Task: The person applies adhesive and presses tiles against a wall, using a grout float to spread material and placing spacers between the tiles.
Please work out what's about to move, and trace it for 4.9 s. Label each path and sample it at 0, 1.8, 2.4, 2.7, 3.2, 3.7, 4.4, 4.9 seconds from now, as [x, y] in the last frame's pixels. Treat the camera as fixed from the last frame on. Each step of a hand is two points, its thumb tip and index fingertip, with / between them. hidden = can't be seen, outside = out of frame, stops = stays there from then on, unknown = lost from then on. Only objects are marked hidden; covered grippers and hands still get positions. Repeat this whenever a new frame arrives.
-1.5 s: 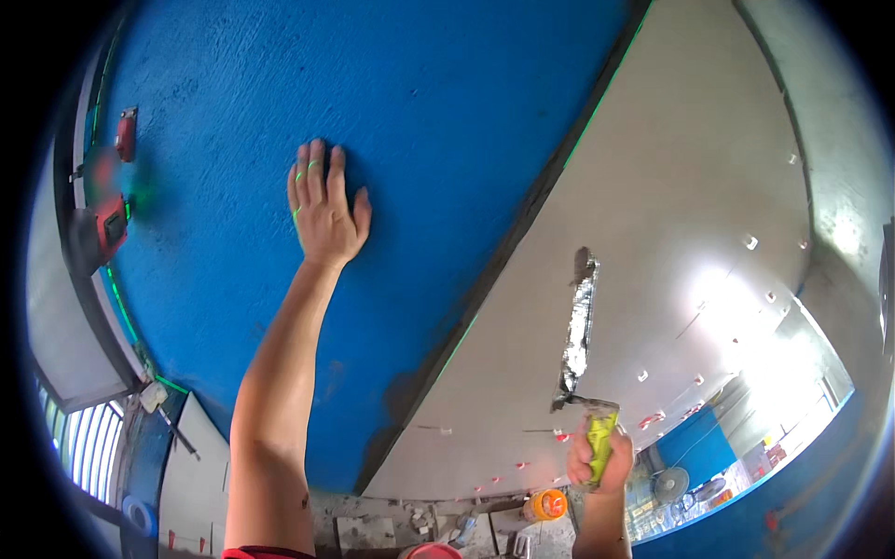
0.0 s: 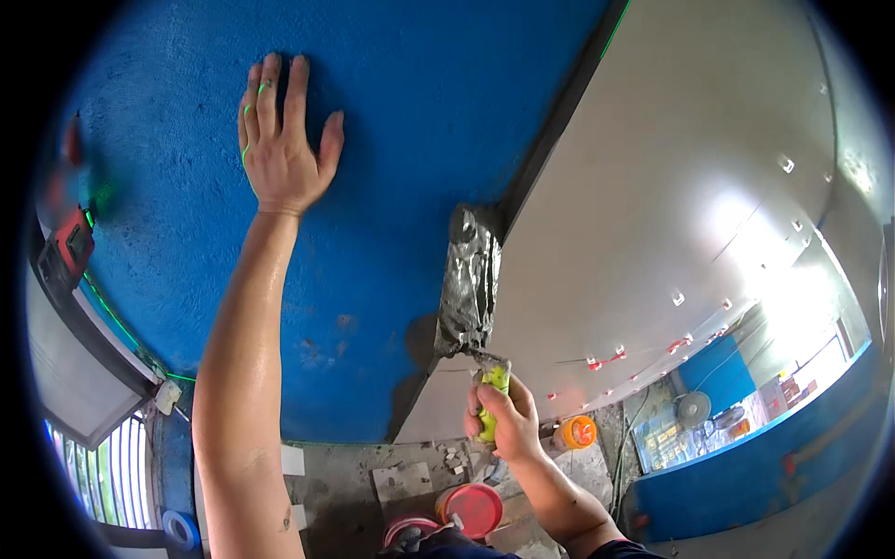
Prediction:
trowel with yellow-green handle: [473, 314] [471, 500] outside outside outside outside outside outside
left hand: [338, 111]/[311, 60] [288, 87]/[247, 48] unknown
right hand: [486, 388]/[479, 390] [471, 529]/[473, 528] outside outside outside outside outside outside

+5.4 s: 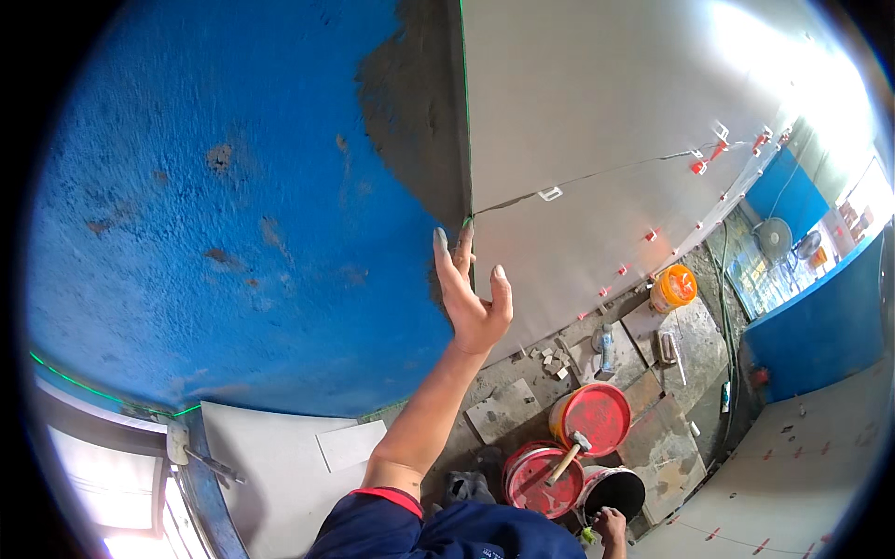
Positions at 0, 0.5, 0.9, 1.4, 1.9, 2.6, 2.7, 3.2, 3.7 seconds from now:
left hand: [500, 267]/[440, 229] [489, 278]/[444, 238] [238, 253]/[169, 265] [403, 305]/[397, 286] [527, 177]/[547, 186] [486, 148]/[503, 158] [488, 151]/[506, 164] [444, 422]/[449, 425] [559, 328]/[567, 325]
right hand: [600, 511]/[599, 509] [589, 517]/[587, 517] [584, 512]/[580, 512] [573, 481]/[570, 482] [573, 536]/[571, 538] outside outside [596, 541]/[591, 541] outside

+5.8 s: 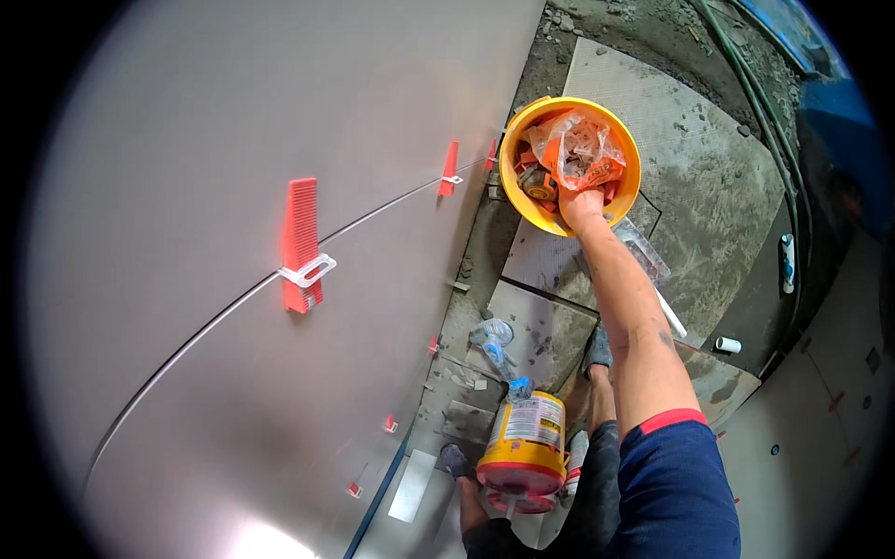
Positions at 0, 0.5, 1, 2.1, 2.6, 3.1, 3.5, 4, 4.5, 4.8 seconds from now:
bunch of red leveling wedges: hidden [569, 193] [557, 446] hidden hidden hidden hidden hidden hidden hidden
right hand: [565, 184]/[562, 174] [560, 198]/[563, 178] [560, 426]/[566, 413] outside outside unknown

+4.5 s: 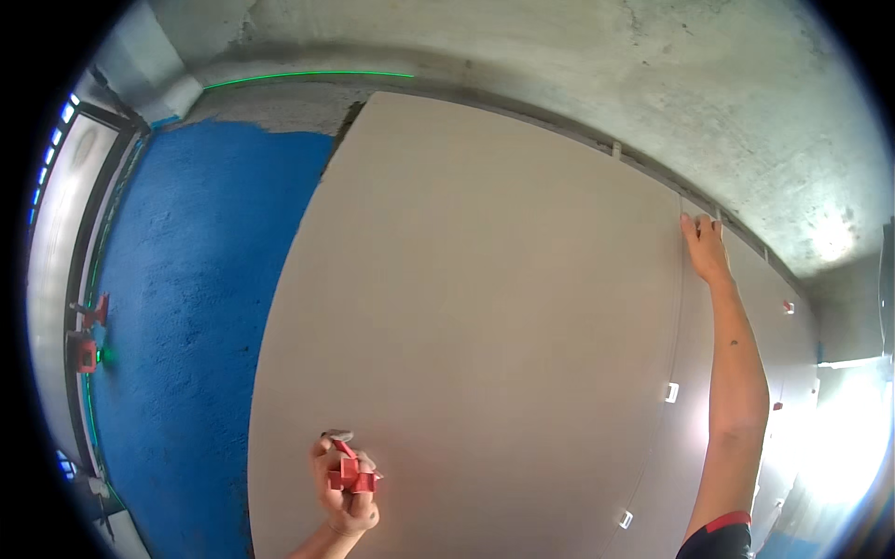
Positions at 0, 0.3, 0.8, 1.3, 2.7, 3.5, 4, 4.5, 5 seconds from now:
bunch of red leveling wedges: [352, 472] [354, 473] [326, 474] [341, 475] [334, 459] outside [359, 496] [347, 505] [353, 510]
red leveling wedge: [693, 229] [691, 227] [689, 224] [684, 220] [676, 214] stops
red leveling wedge: hidden hidden hidden hidden hidden hidden [682, 401] [677, 390] [660, 388]
left hand: [363, 473]/[365, 466] [362, 474]/[364, 468] [341, 472]/[332, 457] [354, 473]/[348, 455] [350, 463]/[344, 437] outside [363, 490]/[363, 486] [355, 498]/[348, 506] [359, 505]/[357, 506]
right hand: [690, 224]/[695, 221] [688, 208]/[702, 212] [692, 225]/[692, 220] [693, 220]/[694, 208] [675, 223]/[685, 239] outside/[485, 550] [686, 407]/[692, 396] [684, 398]/[689, 381] [670, 379]/[684, 373]

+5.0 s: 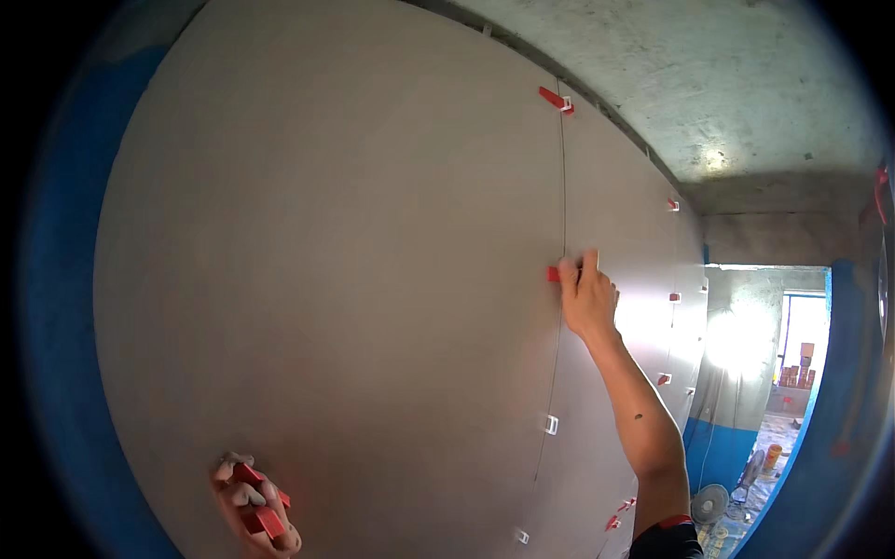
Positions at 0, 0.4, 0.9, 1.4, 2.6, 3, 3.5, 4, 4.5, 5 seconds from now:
bunch of red leveling wedges: [260, 502] [257, 515] outside [328, 554] [278, 534] [314, 534] outside outside outside outside
red leveling wedge: hidden hidden hidden [582, 443] [550, 419] [554, 424] [538, 416] stops
red leveling wedge: hidden hidden hidden hidden hidden hidden hidden outside [530, 536] [532, 530]
left hand: [263, 492]/[262, 493] [259, 497]/[264, 503] outside [329, 551]/[329, 554] [281, 517]/[281, 531] [307, 533]/[308, 549] outside outside outside outside
right hand: [566, 266]/[578, 260] [573, 251]/[579, 256] outside [591, 433]/[597, 435] [537, 421]/[564, 419] [568, 408]/[573, 421] [536, 499]/[559, 497] outside [551, 533]/[542, 545] [548, 520]/[548, 538]

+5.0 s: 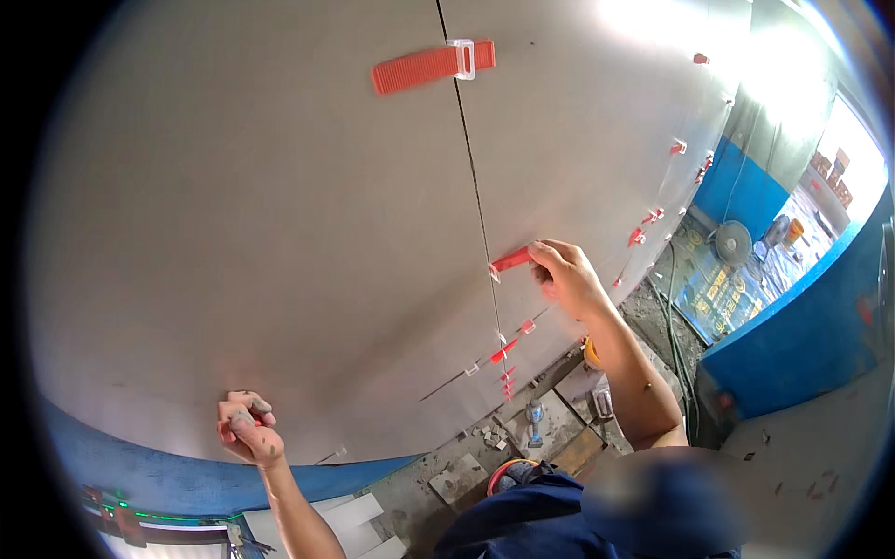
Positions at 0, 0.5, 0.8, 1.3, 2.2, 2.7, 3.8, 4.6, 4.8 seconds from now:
bunch of red leveling wedges: [248, 415] [251, 426] [250, 431] [253, 434] [295, 422] [317, 414] [325, 409] hidden hidden
red leveling wedge: [512, 260] [501, 266] [491, 266] [493, 279] [480, 276] stops
red leveling wedge: hidden hidden hidden hidden [481, 442] [510, 332] [498, 336] [492, 343] [492, 343]
red leveling wedge: hidden hidden hidden hidden hidden hidden hidden [496, 441] [506, 418]
left hand: [233, 415]/[249, 414] [240, 433]/[251, 428] [242, 436]/[250, 428] [240, 462]/[248, 447] [465, 459]/[460, 458] [331, 399]/[330, 412] [323, 392]/[327, 405] [484, 443]/[484, 446] [492, 425]/[494, 422]
right hand: [534, 244]/[538, 272] [528, 254]/[534, 278] [497, 275]/[525, 273] [504, 292]/[530, 284] [493, 429]/[495, 422] [515, 329]/[520, 343] [495, 358]/[504, 356] [501, 431]/[496, 446] [512, 415]/[517, 420]

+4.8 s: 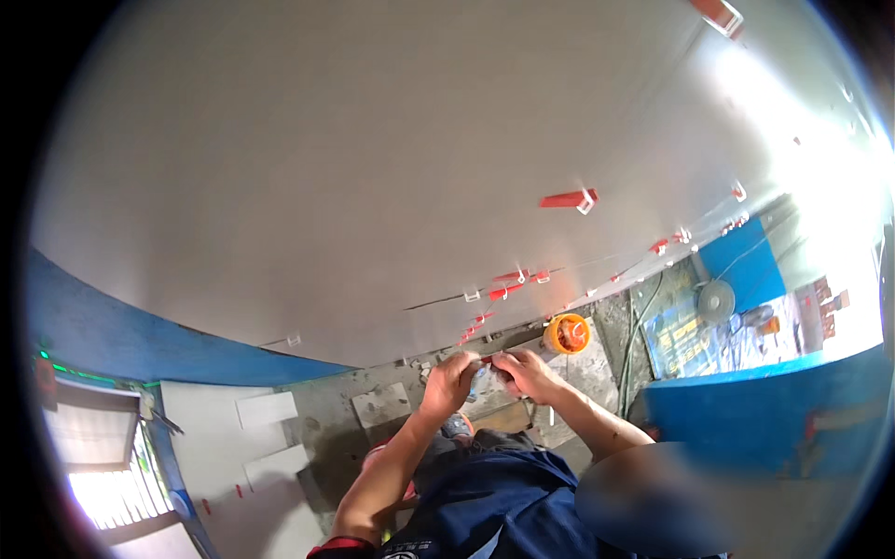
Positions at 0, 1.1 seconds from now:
red leveling wedge: [488, 361] [485, 301]
left hand: [472, 362]/[474, 360] [467, 304]/[484, 296]
right hand: [495, 359]/[497, 366] [481, 296]/[494, 307]

